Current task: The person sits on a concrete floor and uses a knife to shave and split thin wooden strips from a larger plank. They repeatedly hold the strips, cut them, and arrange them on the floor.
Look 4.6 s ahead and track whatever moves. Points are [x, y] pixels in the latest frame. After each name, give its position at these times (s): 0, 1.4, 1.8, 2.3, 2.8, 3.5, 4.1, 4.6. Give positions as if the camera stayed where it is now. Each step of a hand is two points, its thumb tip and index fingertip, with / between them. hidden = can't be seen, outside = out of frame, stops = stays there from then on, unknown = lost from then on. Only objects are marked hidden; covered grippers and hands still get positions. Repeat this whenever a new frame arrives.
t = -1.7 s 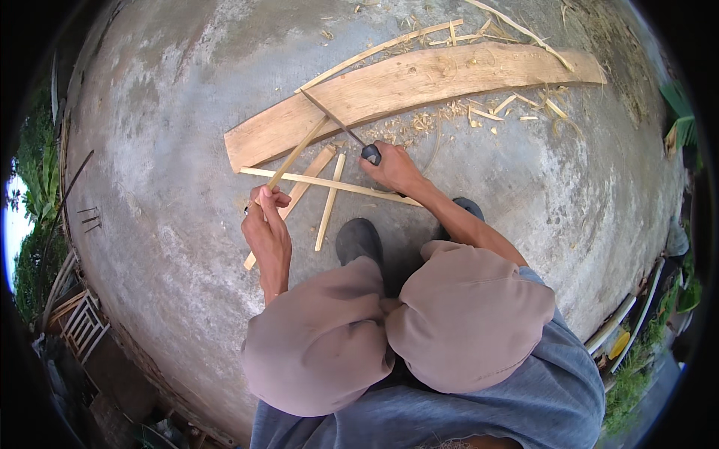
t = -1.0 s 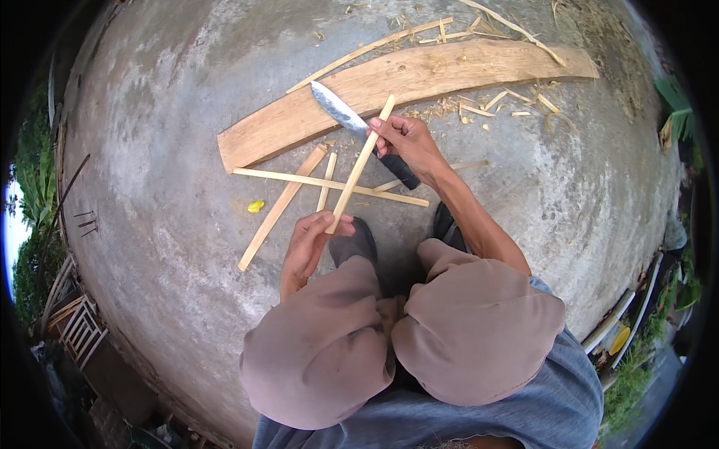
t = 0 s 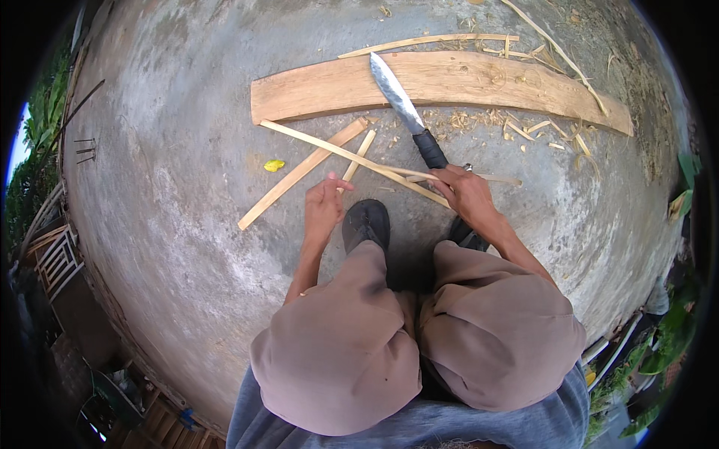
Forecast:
short wooden strip: [413, 173] [385, 146] [411, 125] [386, 149] [378, 157] [383, 171] [393, 171] [389, 171]
short wooden strip: [349, 172] [369, 161] [364, 157] [379, 153] [371, 157] [377, 170] [390, 169] [388, 169]
long thin wooden strip: [356, 158] [323, 141] [335, 135] [348, 146] [329, 140] [331, 126] [338, 110] [346, 114]
left hand: [335, 173]/[350, 192] [372, 168]/[376, 164] [358, 130]/[368, 134] [372, 138]/[386, 136] [379, 139]/[382, 135] [380, 145]/[398, 166] [397, 152]/[408, 174] [396, 154]/[394, 177]
right hand: [434, 185]/[434, 174] [402, 167]/[407, 156] [413, 149]/[406, 154] [393, 163]/[392, 150] [388, 175]/[387, 157] [408, 160]/[413, 152] [414, 157]/[408, 154] [426, 139]/[426, 142]

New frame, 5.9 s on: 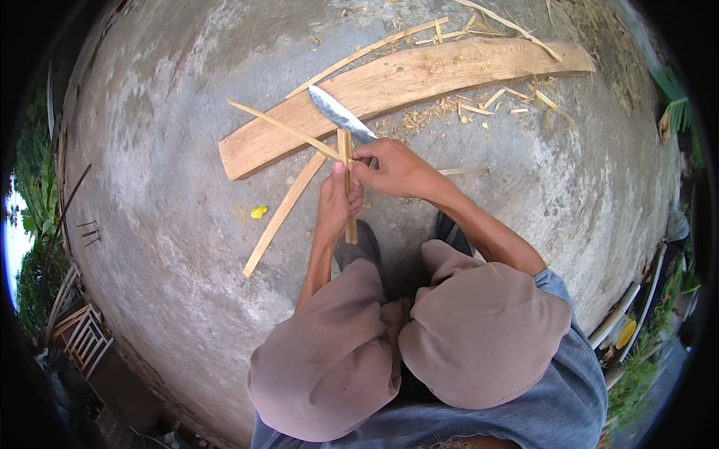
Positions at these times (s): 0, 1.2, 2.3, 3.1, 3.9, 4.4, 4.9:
short wooden strip: [349, 185] [337, 183] [309, 130] [314, 148] [324, 149] [412, 128] [466, 142]
short wooden strip: [345, 185] [332, 184] [303, 134] [310, 151] [320, 152] [418, 127] [461, 143]
long thin wooden strip: [308, 138] [301, 143] [303, 131] [321, 152] [318, 143] [370, 76] [414, 71]
left hand: [334, 161]/[356, 183] [320, 158]/[344, 176] [296, 137]/[341, 150] [295, 130]/[315, 139] [299, 131]/[323, 137] [314, 125]/[326, 124] [308, 84]/[302, 82]
right hand: [350, 167]/[361, 174] [351, 179]/[343, 166] [328, 161]/[330, 153] [339, 172]/[344, 162] [349, 174]/[353, 165] [415, 112]/[407, 141] [477, 121]/[467, 143]

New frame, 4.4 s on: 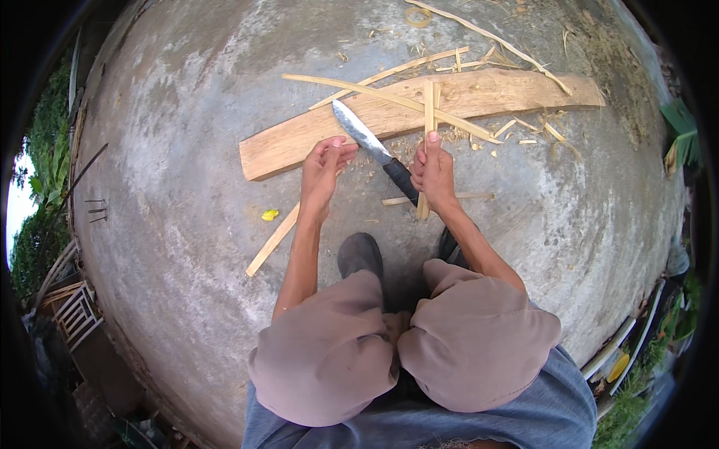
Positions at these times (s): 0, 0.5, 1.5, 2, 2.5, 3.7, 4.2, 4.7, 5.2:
short wooden strip: [427, 150] [476, 169] [435, 161] [460, 170] [462, 167] [454, 163] [462, 158] [471, 156] [467, 148]
short wooden strip: [433, 150] [472, 169] [431, 163] [456, 171] [456, 168] [448, 164] [452, 157] [461, 156] [464, 153]
long thin wooden strip: [393, 98] [434, 97] [378, 111] [388, 106] [406, 140] [391, 152] [400, 147] stops
long thin wooden strip: [386, 72] [399, 71] [358, 144] [407, 140] [393, 159] [390, 149] [385, 147] [399, 149] [401, 149]
left hand: [337, 137]/[347, 138] [333, 98]/[328, 96] [292, 185]/[288, 173] [347, 137]/[343, 101] [323, 168]/[317, 154] [343, 181]/[332, 169] [332, 187]/[323, 174] [348, 185]/[338, 172] [357, 180]/[348, 167]
right hand: [431, 135]/[421, 163] [488, 149]/[477, 170] [433, 136]/[441, 166] [459, 152]/[470, 181] [458, 148]/[466, 178] [446, 150]/[431, 159] [464, 141]/[447, 141] [471, 139]/[457, 141] [472, 119]/[464, 128]

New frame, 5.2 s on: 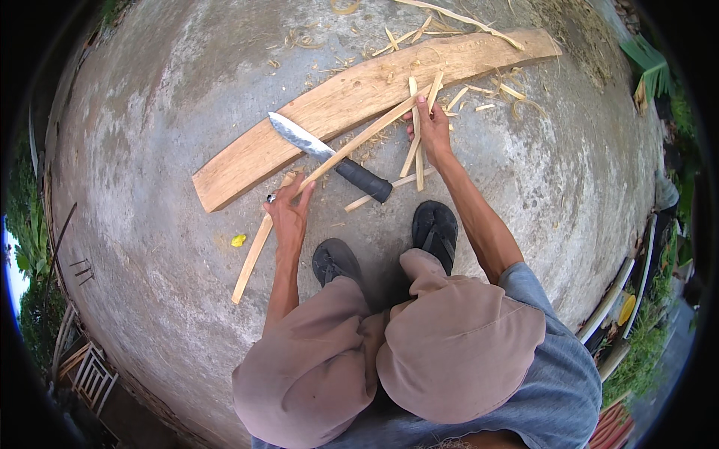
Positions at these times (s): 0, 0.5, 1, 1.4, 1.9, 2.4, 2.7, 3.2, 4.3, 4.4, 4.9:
short wooden strip: [420, 128] [398, 154] [380, 173] [379, 184] [379, 190] [385, 177] [387, 165] [397, 167] [395, 189] [393, 192] [398, 184]
short wooden strip: [418, 134] [396, 165] [380, 182] [389, 192] [385, 184] [390, 180] [392, 168] [393, 173] [395, 191] stops
long thin wooden strip: [353, 146] [342, 182] [332, 203] [330, 214] [330, 201] [328, 199] [327, 198] [329, 201] [333, 214] [330, 223] [333, 223]
long thin wooden strip: [351, 145] [340, 184] [335, 206] [334, 217] [335, 205] [331, 203] [331, 204] [334, 212] [335, 227] [332, 228] [340, 234]
left hand: [314, 187]/[301, 176] [327, 169]/[321, 160] [349, 177]/[354, 187] [355, 183]/[358, 186] [346, 181]/[346, 179] [338, 175]/[338, 173] [336, 174]/[337, 175] [344, 177]/[341, 180] [349, 200]/[355, 198] [347, 202]/[353, 197] [349, 221]/[355, 215]
right hand: [420, 96]/[413, 107] [382, 131]/[382, 143] [368, 158]/[361, 172] [368, 171]/[356, 167] [373, 171]/[364, 162] [379, 157]/[368, 152] [386, 148]/[373, 149] [390, 139]/[379, 142] [385, 151]/[363, 176] [388, 158]/[362, 175] [386, 169]/[363, 170]

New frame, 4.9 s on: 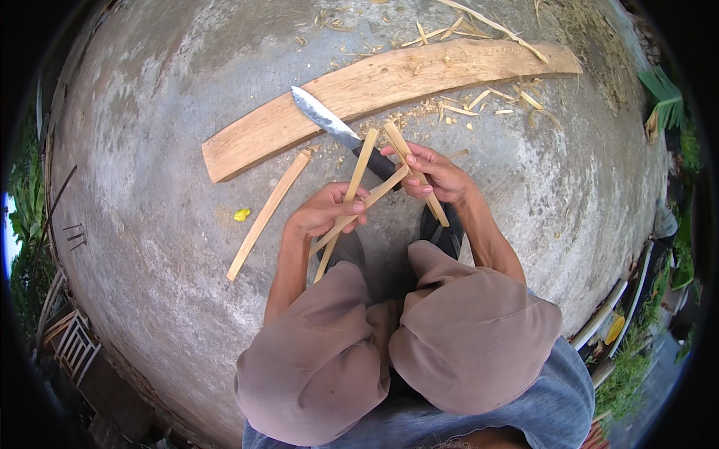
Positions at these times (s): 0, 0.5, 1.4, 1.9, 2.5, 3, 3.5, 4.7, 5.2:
short wooden strip: [417, 173] [397, 181] [380, 173] [376, 173] [369, 192] [370, 179] [383, 169] [386, 172] [378, 171]
short wooden strip: [413, 176] [388, 186] [371, 177] [370, 183] [359, 187] [365, 182] [380, 173] [383, 175] [375, 174]
long thin wooden strip: [345, 205] [343, 200] [319, 205] [324, 201] [328, 199] [332, 196] [331, 198] [329, 208] [334, 199]
long thin wooden strip: [351, 217] [351, 197] [324, 208] [327, 204] [329, 203] [333, 204] [332, 206] [325, 211] [331, 203]
left hand: [362, 205]/[367, 199] [373, 188]/[373, 186] [352, 164]/[352, 165] [342, 156]/[351, 175] [336, 152]/[343, 164] [337, 151]/[352, 158] [355, 167]/[355, 156] [365, 176]/[359, 156] [362, 166]/[356, 148]
right hand: [408, 156]/[382, 154] [374, 174]/[365, 177] [366, 178]/[368, 166] [370, 170]/[373, 171] [358, 184]/[366, 180] [360, 183]/[356, 152] [372, 174]/[367, 148] [377, 173]/[371, 150] [371, 170]/[367, 180]

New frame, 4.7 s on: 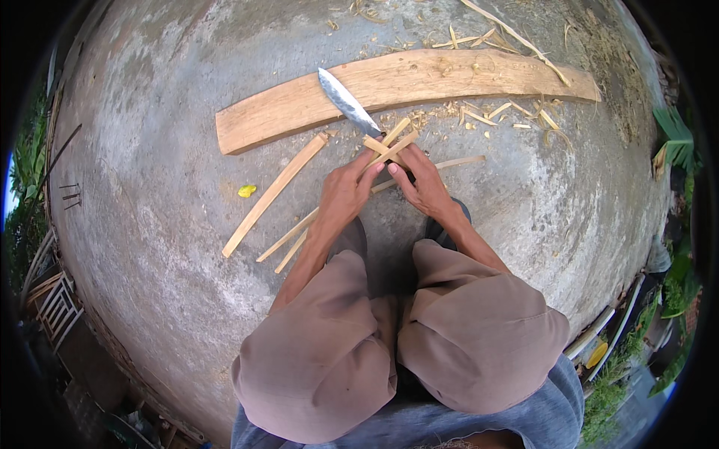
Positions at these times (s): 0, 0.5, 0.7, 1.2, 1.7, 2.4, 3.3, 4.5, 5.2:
short wooden strip: [402, 166] [395, 165] [392, 166] [405, 170] [392, 170] [376, 175] [366, 157] [367, 171] [359, 184]
short wooden strip: [399, 168] [391, 167] [389, 168] [402, 172] [389, 172] [373, 178] [363, 160] [364, 174] [357, 187]
long thin wooden strip: [340, 194] [348, 186] [346, 190] [343, 192] [331, 163] [323, 161] [328, 125] [320, 136] [315, 147]
long thin wooden strip: [336, 196] [344, 189] [342, 195] [340, 194] [326, 168] [312, 169] [315, 130] [312, 142] [307, 145]
left hand: [383, 167]/[378, 146] [382, 157]/[377, 138] [380, 161]/[376, 141] [393, 170]/[388, 149] [362, 153]/[354, 137] [285, 146]/[305, 146] [289, 106]/[304, 100] [280, 127]/[301, 118] [273, 126]/[291, 127]
right hand: [393, 166]/[391, 143] [388, 162]/[382, 172] [387, 164]/[381, 168] [402, 165]/[388, 168] [391, 161]/[377, 153] [374, 181]/[366, 160] [351, 165]/[356, 136] [352, 175]/[351, 151] [347, 206]/[342, 178]

